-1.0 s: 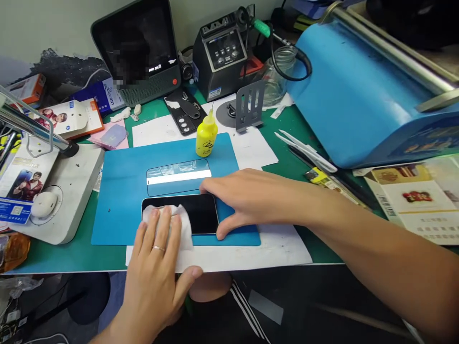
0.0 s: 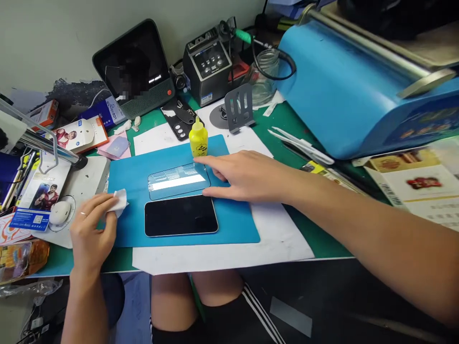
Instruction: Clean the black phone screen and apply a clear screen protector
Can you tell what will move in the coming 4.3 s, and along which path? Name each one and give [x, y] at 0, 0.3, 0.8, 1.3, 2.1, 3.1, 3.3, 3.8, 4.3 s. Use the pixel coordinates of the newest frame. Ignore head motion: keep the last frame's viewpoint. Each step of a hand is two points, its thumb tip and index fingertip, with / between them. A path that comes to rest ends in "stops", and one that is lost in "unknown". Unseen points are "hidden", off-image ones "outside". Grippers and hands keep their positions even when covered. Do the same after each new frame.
white cleaning wipe: [118, 202] [128, 225] [128, 225] [128, 225] [128, 225] [128, 225] [128, 225] [127, 226] hidden
clear screen protector: [179, 181] [179, 181] [180, 184] [179, 187] [177, 205] [175, 198] [173, 202] [181, 207] [181, 223]
left hand: [112, 213]/[124, 204] [118, 212]/[125, 193] [154, 185]/[165, 173] [160, 175]/[165, 182] [158, 201]/[172, 191] [168, 224]/[172, 175] [169, 225]/[172, 175] [130, 222]/[142, 216] [164, 244]/[155, 207]
right hand: [201, 191]/[193, 163] [203, 191]/[195, 162] [207, 191]/[192, 166] [204, 169]/[200, 171] [206, 200]/[202, 209] [198, 209]/[174, 175] [201, 213]/[173, 176] [203, 219]/[176, 182] [206, 238]/[183, 203]

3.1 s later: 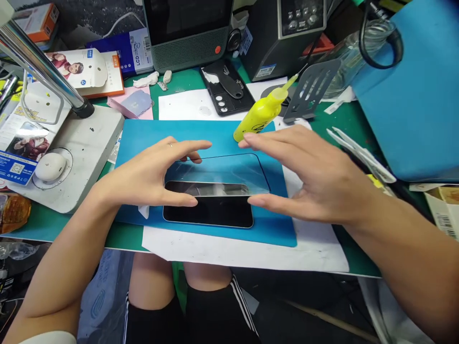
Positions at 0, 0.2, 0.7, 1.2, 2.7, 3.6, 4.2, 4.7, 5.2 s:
white cleaning wipe: [144, 210] [144, 210] [150, 196] hidden hidden hidden hidden hidden hidden
clear screen protector: [217, 176] [214, 180] [223, 188] [213, 206] [210, 208] [207, 201] stops
left hand: [199, 205]/[215, 146] [202, 207]/[218, 146] [142, 194]/[157, 190] [182, 226]/[179, 182] [182, 223]/[175, 197] [180, 219]/[172, 187] [178, 219]/[168, 194] stops
right hand: [245, 194]/[237, 142] [245, 200]/[234, 144] [246, 207]/[236, 154] [245, 229]/[223, 184] [248, 225]/[217, 196] [243, 239]/[212, 184] [241, 241]/[211, 187] [241, 244]/[210, 188] [241, 238]/[210, 186]

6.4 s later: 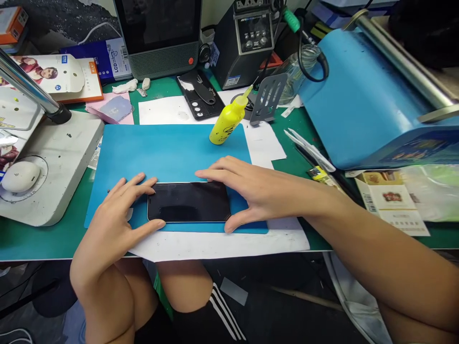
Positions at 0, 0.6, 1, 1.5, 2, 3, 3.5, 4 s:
white cleaning wipe: [129, 213] [129, 213] hidden hidden hidden [125, 202] [152, 195] [217, 196]
left hand: [168, 221]/[157, 197] [168, 222]/[159, 191] [169, 221]/[160, 184] [168, 223]/[158, 179] [167, 223]/[160, 181] [123, 206]/[124, 212] [153, 201]/[155, 205] [215, 201]/[216, 208]
right hand: [223, 234]/[194, 177] [225, 231]/[196, 180] [223, 227]/[195, 182] [222, 226]/[193, 186] [224, 227]/[192, 186] [216, 174]/[197, 169] stops

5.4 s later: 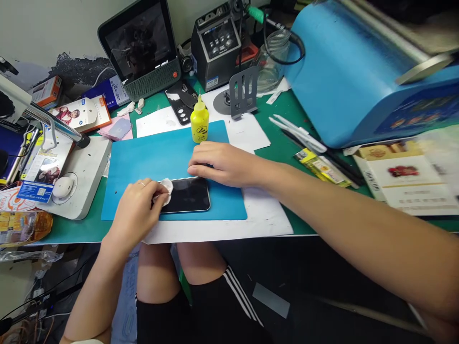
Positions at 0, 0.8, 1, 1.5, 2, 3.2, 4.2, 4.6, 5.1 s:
white cleaning wipe: [166, 190] [179, 188] [194, 191] [183, 189] [201, 188] [178, 196] [190, 193] [181, 192] [150, 191]
left hand: [167, 194]/[168, 198] [181, 194]/[183, 202] [183, 195]/[185, 202] [184, 196]/[186, 204] [194, 194]/[196, 202] [173, 205]/[173, 213] [187, 197]/[188, 207] [178, 196]/[181, 205] [148, 195]/[150, 203]
right hand: [186, 170]/[195, 176] [186, 170]/[206, 174] [185, 171]/[205, 174] [186, 169]/[205, 173] [185, 170]/[202, 174] [188, 173]/[202, 178] [186, 171]/[194, 181] [186, 171]/[195, 182] [184, 171]/[191, 182]

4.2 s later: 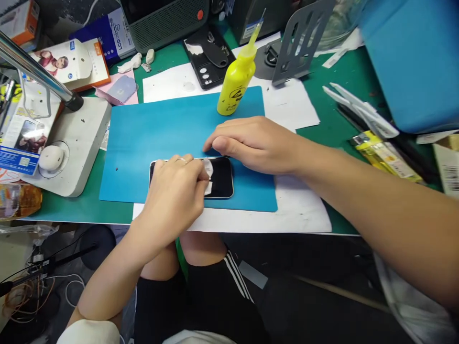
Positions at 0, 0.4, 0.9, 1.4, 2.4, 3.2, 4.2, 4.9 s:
white cleaning wipe: [207, 174] [196, 173] [157, 170] [224, 164] [216, 165] [148, 188] [163, 182] [194, 178]
left hand: [202, 179]/[203, 191] [191, 178]/[194, 188] [154, 174]/[156, 183] [209, 158]/[217, 165] [201, 164]/[205, 174] [141, 191]/[142, 199] [162, 186]/[161, 194] [192, 184]/[192, 193]
right hand: [213, 144]/[212, 161] [214, 144]/[213, 161] [210, 144]/[208, 162] [214, 141]/[209, 158] [230, 131]/[194, 140] [226, 137]/[195, 147] [221, 134]/[196, 150] [220, 134]/[196, 152]

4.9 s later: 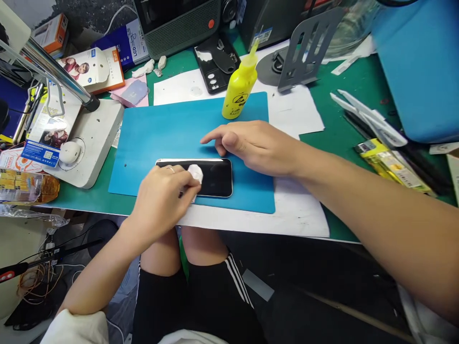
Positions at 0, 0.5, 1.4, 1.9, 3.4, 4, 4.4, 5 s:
black smartphone: [196, 178] [196, 178] [196, 178] [196, 178] [196, 178] [196, 178] [189, 179] [195, 162]
white cleaning wipe: [195, 176] [221, 173] [211, 169] [220, 171] [224, 166] [130, 162] [128, 158] [128, 158]
clear screen protector: [196, 178] [196, 178] [196, 178] [196, 178] [196, 178] [196, 178] [189, 179] [195, 162]
left hand: [193, 181]/[192, 190] [210, 180]/[212, 190] [209, 176]/[212, 182] [215, 177]/[216, 185] [221, 174]/[221, 182] [126, 158]/[131, 160] [148, 178]/[142, 151] [182, 184]/[167, 153]
right hand: [217, 134]/[198, 151] [225, 131]/[207, 156] [230, 125]/[217, 154] [230, 125]/[214, 154] [219, 127]/[203, 145] [208, 154]/[198, 149] [196, 197]/[181, 156] [201, 176]/[190, 134]

